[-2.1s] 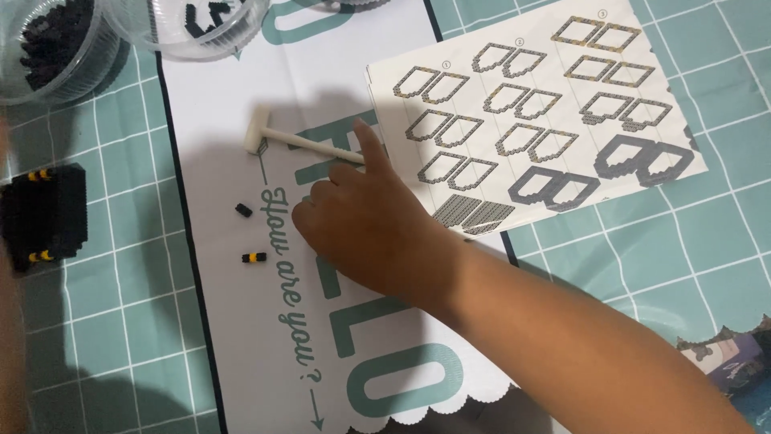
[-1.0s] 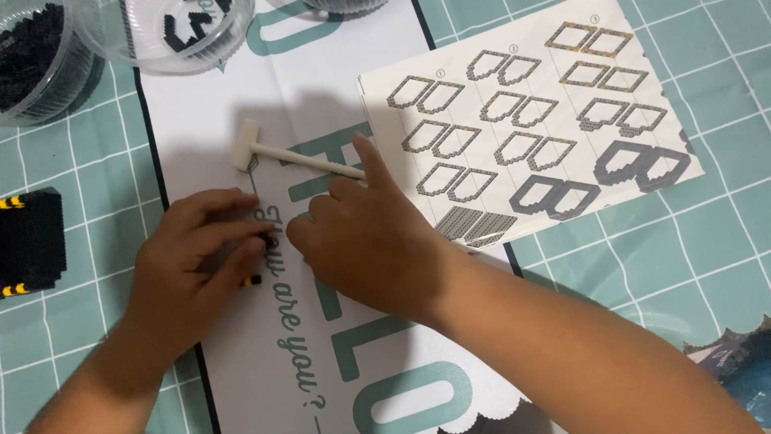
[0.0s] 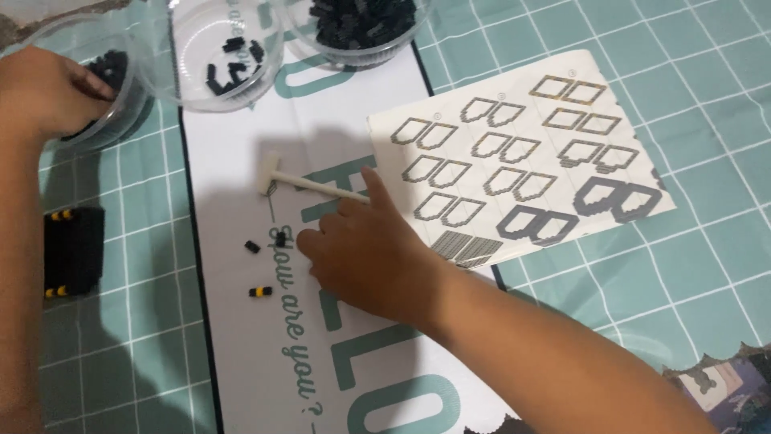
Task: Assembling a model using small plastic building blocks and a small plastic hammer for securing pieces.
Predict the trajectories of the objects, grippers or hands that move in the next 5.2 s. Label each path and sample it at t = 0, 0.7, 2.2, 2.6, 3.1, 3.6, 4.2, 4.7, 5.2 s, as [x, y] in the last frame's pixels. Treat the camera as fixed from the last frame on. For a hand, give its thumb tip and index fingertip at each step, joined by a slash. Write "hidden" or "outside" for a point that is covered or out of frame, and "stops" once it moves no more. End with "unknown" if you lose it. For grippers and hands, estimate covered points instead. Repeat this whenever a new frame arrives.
small black and yellow block piece: [260, 292] [260, 292] [271, 300] [284, 293] [292, 300] [288, 296] [272, 301] [283, 303] [284, 303]
small black block: hidden hidden [309, 271] hidden hidden hidden [297, 273] [282, 296] [277, 301]
left hand: [119, 108]/[102, 102] [46, 69]/[38, 47] [269, 306]/[260, 300] [282, 307]/[281, 294] [293, 316]/[288, 298] [290, 305]/[282, 292] [270, 303]/[260, 300] [281, 307]/[278, 306] [282, 306]/[280, 307]
right hand: [318, 259]/[326, 256] [319, 264]/[327, 258] [310, 283]/[301, 262] [300, 266]/[296, 260] [332, 237]/[323, 263] [328, 255]/[320, 272] [305, 280]/[296, 271] [293, 295]/[284, 288] [288, 299]/[278, 297]

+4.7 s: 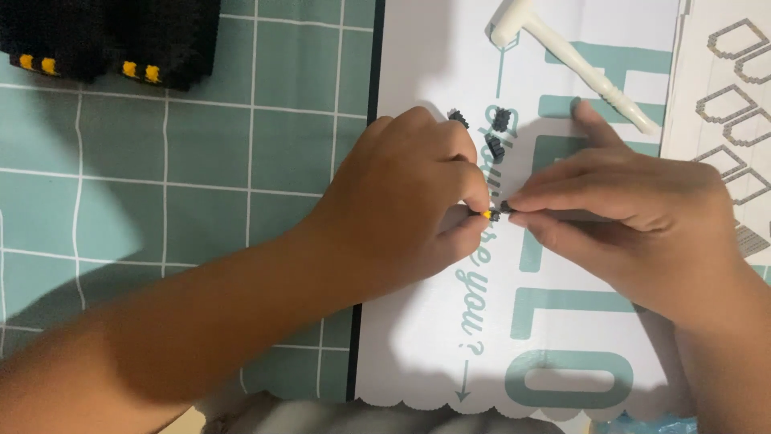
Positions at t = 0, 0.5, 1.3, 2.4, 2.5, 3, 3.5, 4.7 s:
left hand: [479, 218]/[478, 215] [481, 217]/[478, 217] [480, 217]/[478, 221] [478, 219]/[479, 216] [478, 220]/[478, 217] [477, 218]/[478, 219] [479, 218]/[478, 216] [488, 243]/[486, 190]
right hand: [522, 213]/[522, 201] [515, 216]/[511, 210] [515, 218]/[511, 218] [512, 221]/[517, 217] [509, 222]/[516, 218] [503, 222]/[524, 226] [503, 222]/[519, 229] [509, 248]/[517, 208]

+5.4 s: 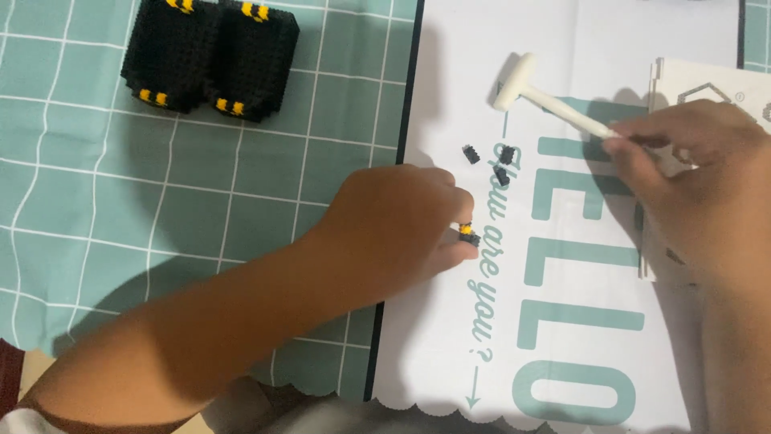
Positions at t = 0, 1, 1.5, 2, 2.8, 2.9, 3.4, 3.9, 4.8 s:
small white plastic hammer: [564, 111] [562, 176] [559, 184] [575, 170] [554, 171] [549, 175] [544, 166] [590, 92] [599, 97]
small black and yellow block piece: [466, 229] [464, 178] [463, 179] [465, 179] [464, 179] [464, 179] [464, 178] [471, 192] [485, 210]
small black block: [470, 239] [468, 188] [467, 188] [468, 189] [468, 189] [467, 189] [466, 190] [486, 217] [507, 227]
left hand: [468, 251]/[445, 232] [462, 200]/[453, 177] [457, 199]/[453, 179] [462, 200]/[457, 175] [460, 195]/[460, 178] [461, 195]/[459, 178] [457, 206]/[458, 177] [464, 204]/[462, 193] [473, 218]/[466, 210]
right hand: [616, 139]/[616, 128] [621, 175]/[604, 158] [614, 163]/[602, 147] [594, 154]/[593, 145] [590, 160]/[590, 155] [594, 158]/[597, 149] [591, 158]/[592, 144] [634, 133]/[646, 114] [505, 240]/[532, 236]

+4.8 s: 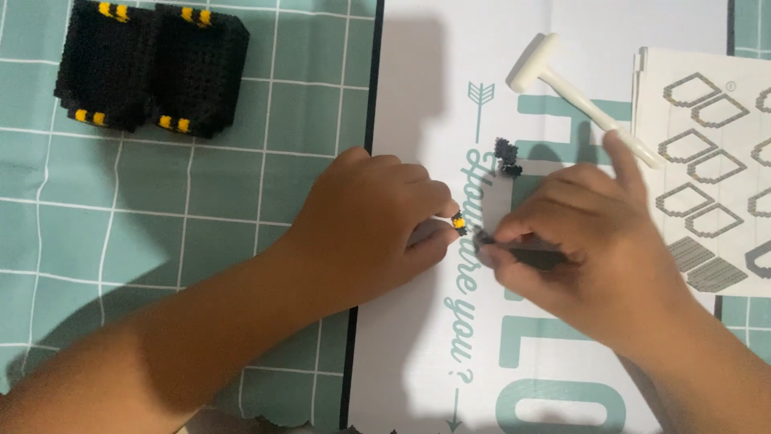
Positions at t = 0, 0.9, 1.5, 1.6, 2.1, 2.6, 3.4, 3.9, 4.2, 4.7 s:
left hand: [445, 232]/[438, 223] [452, 232]/[441, 220] [451, 232]/[441, 225] [451, 231]/[441, 225] [455, 234]/[440, 226] [454, 230]/[435, 230] [456, 233]/[440, 227] [455, 234]/[437, 229] [459, 239]/[442, 224] [460, 239]/[438, 229]
right hand: [481, 255]/[508, 250] [482, 250]/[493, 236] [477, 244]/[490, 238] [479, 245]/[490, 238] [478, 245]/[488, 238] [481, 245]/[499, 243] [477, 245]/[490, 238] [481, 244]/[500, 238] stops

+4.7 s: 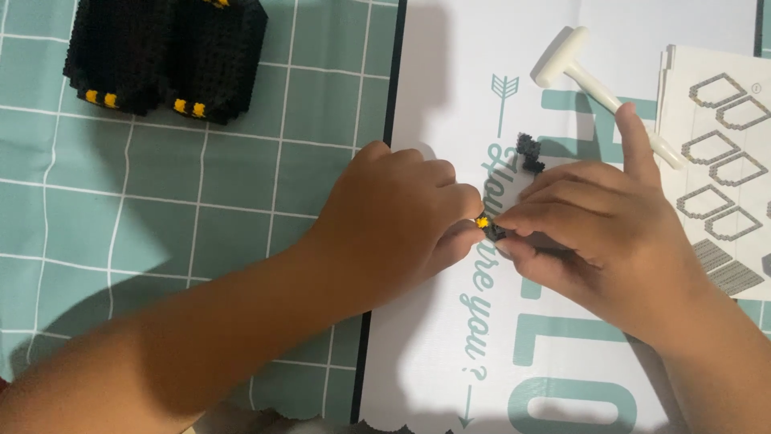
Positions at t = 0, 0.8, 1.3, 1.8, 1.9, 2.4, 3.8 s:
small black block: [495, 231] [493, 232] [531, 225] [543, 212] [542, 211] [518, 276] [495, 235]
left hand: [475, 236]/[453, 224] [475, 235]/[454, 223] [474, 236]/[460, 210] [473, 235]/[463, 209] [471, 235]/[460, 209] [473, 235]/[456, 217] [474, 230]/[464, 213]
right hand: [498, 239]/[516, 236] [493, 240]/[512, 232] [530, 238]/[549, 223] [548, 226]/[556, 210] [547, 226]/[554, 209] [515, 284]/[518, 267] [503, 248]/[502, 236]

